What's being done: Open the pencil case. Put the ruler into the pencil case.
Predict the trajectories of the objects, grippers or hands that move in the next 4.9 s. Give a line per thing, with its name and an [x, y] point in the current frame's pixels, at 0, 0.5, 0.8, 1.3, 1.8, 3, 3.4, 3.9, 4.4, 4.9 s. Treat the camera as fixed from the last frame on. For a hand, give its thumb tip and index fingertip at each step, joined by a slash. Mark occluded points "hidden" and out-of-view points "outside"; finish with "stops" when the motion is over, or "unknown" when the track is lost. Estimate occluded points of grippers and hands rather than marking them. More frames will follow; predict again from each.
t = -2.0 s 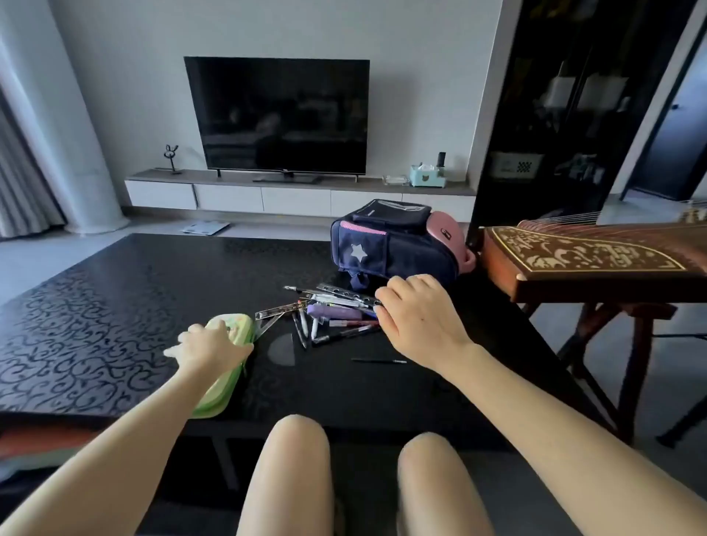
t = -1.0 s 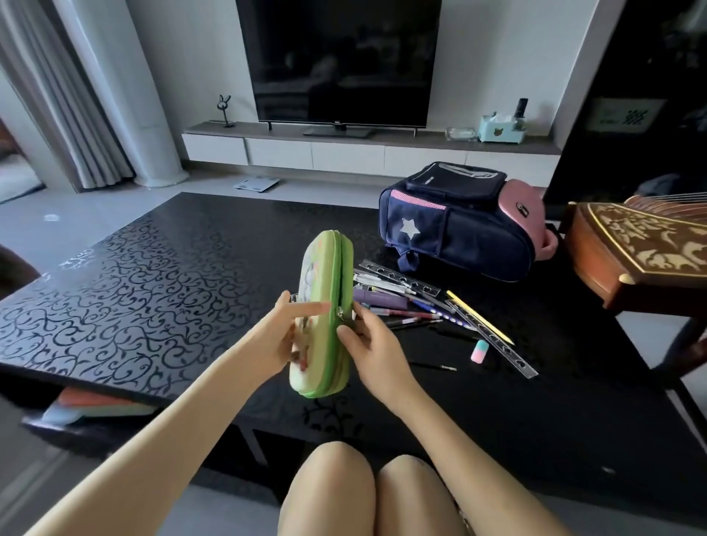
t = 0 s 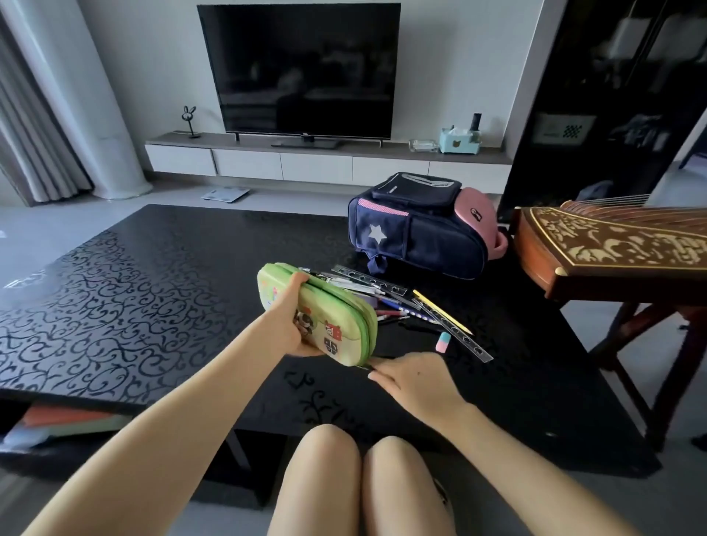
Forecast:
green pencil case: [318, 314] [305, 338] [338, 370] [368, 362] [371, 367] [371, 367] [374, 367] [372, 366] stops
purple oblong box: [351, 298] [351, 298] [351, 298] [351, 298] [351, 298] [375, 340] [385, 338] [385, 338] [393, 332] [363, 317]
left hand: [323, 272]/[322, 308] [311, 368]/[303, 307] [345, 397]/[344, 337] [388, 327]/[368, 333] [340, 322]/[352, 311] [313, 324]/[315, 316] [315, 319]/[316, 313] [310, 322]/[315, 316] [347, 347]/[336, 342] [347, 352]/[340, 339]
right hand: [371, 376]/[377, 375] [407, 360]/[409, 343] [411, 346]/[417, 347] [433, 315]/[435, 329] [436, 371]/[432, 365] [380, 344]/[378, 336] [326, 334]/[334, 339] [413, 323]/[419, 327] [402, 340]/[406, 325] [365, 319]/[360, 302]

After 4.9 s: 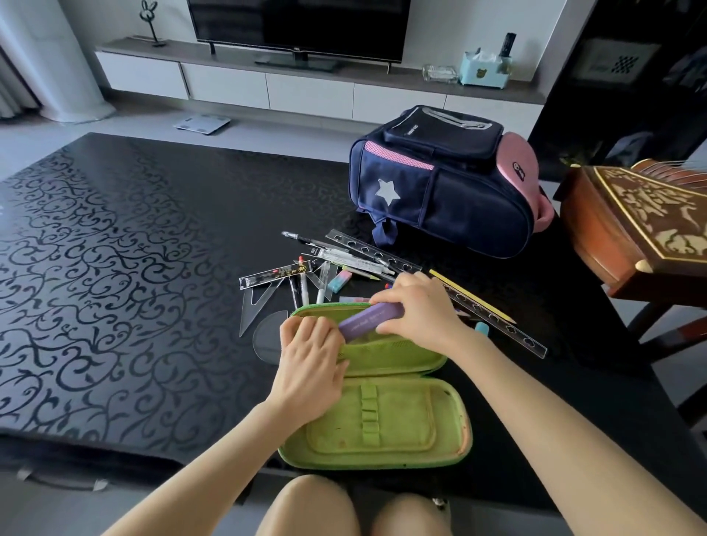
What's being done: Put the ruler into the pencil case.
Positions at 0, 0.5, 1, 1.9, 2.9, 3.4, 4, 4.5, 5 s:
green pencil case: [373, 387] [379, 395] [374, 398] [378, 410] [376, 405] [376, 404] [378, 393] stops
purple oblong box: [370, 320] [373, 350] hidden hidden hidden hidden hidden hidden hidden
narrow patterned stationery box: [275, 274] [275, 274] [275, 274] [275, 274] [275, 274] [275, 274] [285, 272] [284, 254] [315, 251]
thin black stick: [471, 352] [471, 352] [471, 352] [471, 352] [410, 357] [378, 359] hidden hidden hidden
left hand: [345, 363]/[337, 348] [346, 379]/[336, 365] [368, 355]/[359, 345] [320, 400]/[349, 391] [330, 395]/[350, 387] [325, 388]/[343, 388] [273, 291]/[272, 277] [270, 262]/[261, 278] [305, 254]/[304, 256]
right hand: [373, 322]/[366, 296] [395, 346]/[383, 348] [480, 312]/[480, 309] [412, 303]/[417, 306] [469, 336]/[456, 339] [396, 352]/[398, 353] [362, 270]/[368, 261] [371, 271]/[375, 276] [380, 249]/[377, 254]

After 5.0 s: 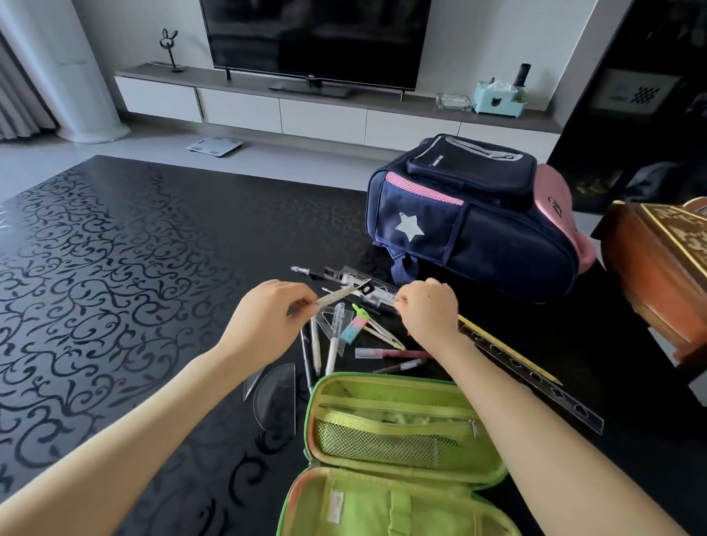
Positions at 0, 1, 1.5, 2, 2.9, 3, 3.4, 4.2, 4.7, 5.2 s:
green pencil case: [400, 470] [391, 478] [394, 480] [395, 476] [401, 475] [402, 475] [408, 478] [391, 472] [409, 483] [403, 481]
narrow patterned stationery box: [329, 298] [426, 376] [431, 419] hidden hidden hidden hidden hidden hidden hidden
green-topped compass: [378, 327] [378, 327] [378, 327] [378, 327] [396, 407] [396, 407] [397, 406] [397, 406] [397, 406] hidden
left hand: [318, 302]/[317, 305] [373, 390]/[373, 388] [363, 385]/[365, 400] [369, 392]/[375, 387] [355, 375]/[355, 379] [355, 380]/[352, 383] [355, 382]/[355, 383] [354, 383]/[354, 383] [354, 381]/[353, 383] [370, 415]/[358, 412]
right hand: [402, 293]/[398, 297] [463, 385]/[454, 398] [528, 426]/[518, 440] [412, 388]/[418, 413] [411, 421]/[420, 417] [423, 417]/[421, 418] [399, 351]/[400, 370] [372, 303]/[367, 304] [426, 359]/[421, 360] [424, 422]/[439, 435]

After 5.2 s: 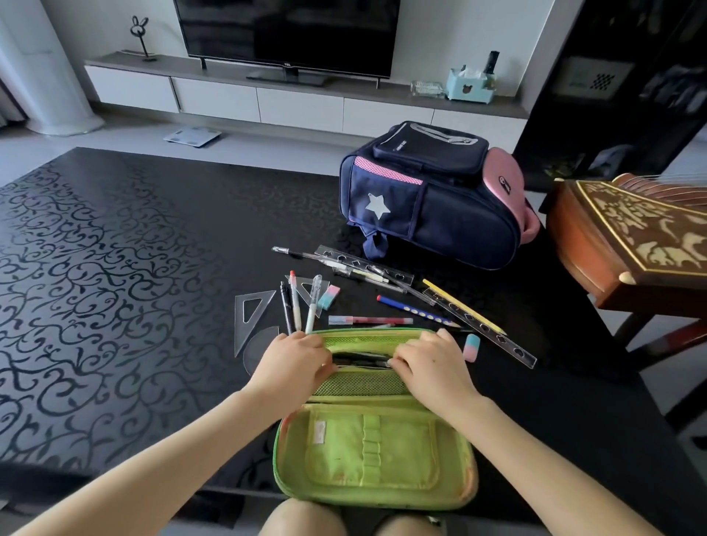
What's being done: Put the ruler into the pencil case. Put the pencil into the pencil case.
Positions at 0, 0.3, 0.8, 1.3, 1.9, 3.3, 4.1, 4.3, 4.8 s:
long clear set square: [250, 316] [250, 316] [250, 316] [250, 316] [250, 316] [250, 316] [249, 315] [216, 350] [155, 418]
clear protractor: [258, 347] [258, 347] [258, 347] [258, 347] [258, 347] [258, 347] [258, 347] [262, 357] [219, 419]
left hand: [342, 359]/[332, 360] [343, 351]/[337, 349] [342, 353]/[336, 346] [443, 364]/[415, 359] [406, 359]/[407, 357] [335, 377]/[334, 384] [274, 352]/[254, 319] [226, 390]/[220, 352] [122, 500]/[158, 452]
right hand: [387, 364]/[400, 374] [393, 361]/[401, 364] [417, 360]/[410, 353] [445, 358]/[438, 350] [453, 362]/[443, 356] [478, 449]/[474, 454] [363, 356]/[366, 369] [254, 397]/[274, 369] [213, 476]/[222, 443]

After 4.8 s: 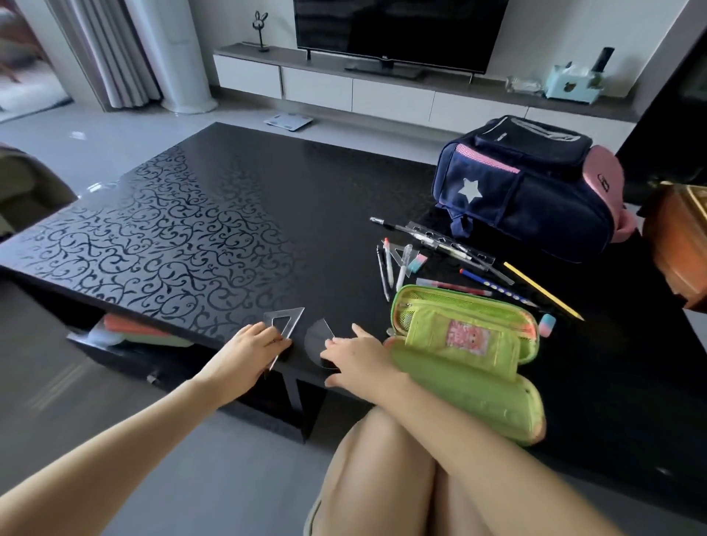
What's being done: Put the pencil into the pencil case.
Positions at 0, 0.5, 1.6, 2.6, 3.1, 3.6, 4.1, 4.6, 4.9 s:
short clear stencil ruler: [451, 243] [451, 243] [451, 243] [452, 238] [469, 233] [463, 385] hidden hidden hidden
long clear set square: [282, 327] [314, 290] [461, 387] hidden hidden hidden hidden hidden hidden
clear protractor: [319, 343] [357, 316] hidden hidden hidden hidden hidden hidden hidden
small clear set square: [399, 254] [399, 254] [399, 254] [406, 255] [409, 254] [411, 287] [448, 378] hidden hidden
left hand: [260, 375]/[286, 349] [314, 291]/[314, 290] [466, 364]/[441, 364] [404, 257]/[401, 237] [405, 245]/[406, 244] [407, 287]/[408, 283] [449, 363]/[439, 357] [445, 363]/[426, 363] [435, 360]/[415, 361]
right hand: [325, 373]/[329, 354] [382, 324]/[370, 317] [534, 356]/[520, 350] [478, 267]/[482, 265] [511, 268]/[506, 263] [507, 403]/[494, 383] [509, 424]/[491, 411] [518, 367]/[511, 367] [487, 333]/[506, 303]

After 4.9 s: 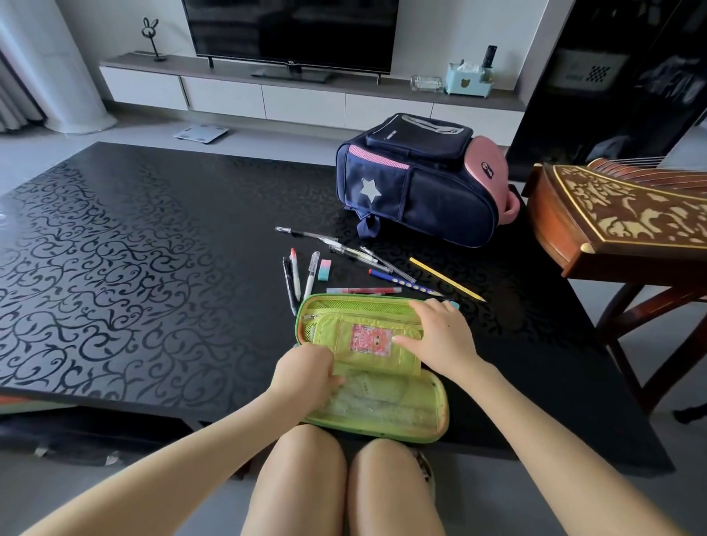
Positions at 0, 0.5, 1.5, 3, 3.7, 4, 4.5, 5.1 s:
blue dotted pencil: [405, 283] [405, 283] [403, 281] [371, 370] [363, 369] stops
yellow pencil: [447, 280] [447, 280] [447, 280] [447, 280] [448, 273] [382, 337] [316, 377] [313, 369]
left hand: [344, 370]/[321, 376] [334, 412]/[343, 381] [314, 288]/[317, 284] [348, 374]/[345, 371] [339, 344]/[342, 337] [348, 343]/[352, 332] [299, 364]/[299, 371] [290, 357]/[294, 362]
right hand: [390, 333]/[407, 298] [381, 416]/[381, 402] [409, 278]/[415, 277] [395, 383]/[396, 378] [481, 291]/[484, 284] [411, 342]/[410, 343] [411, 380]/[408, 360] [406, 381]/[403, 358]

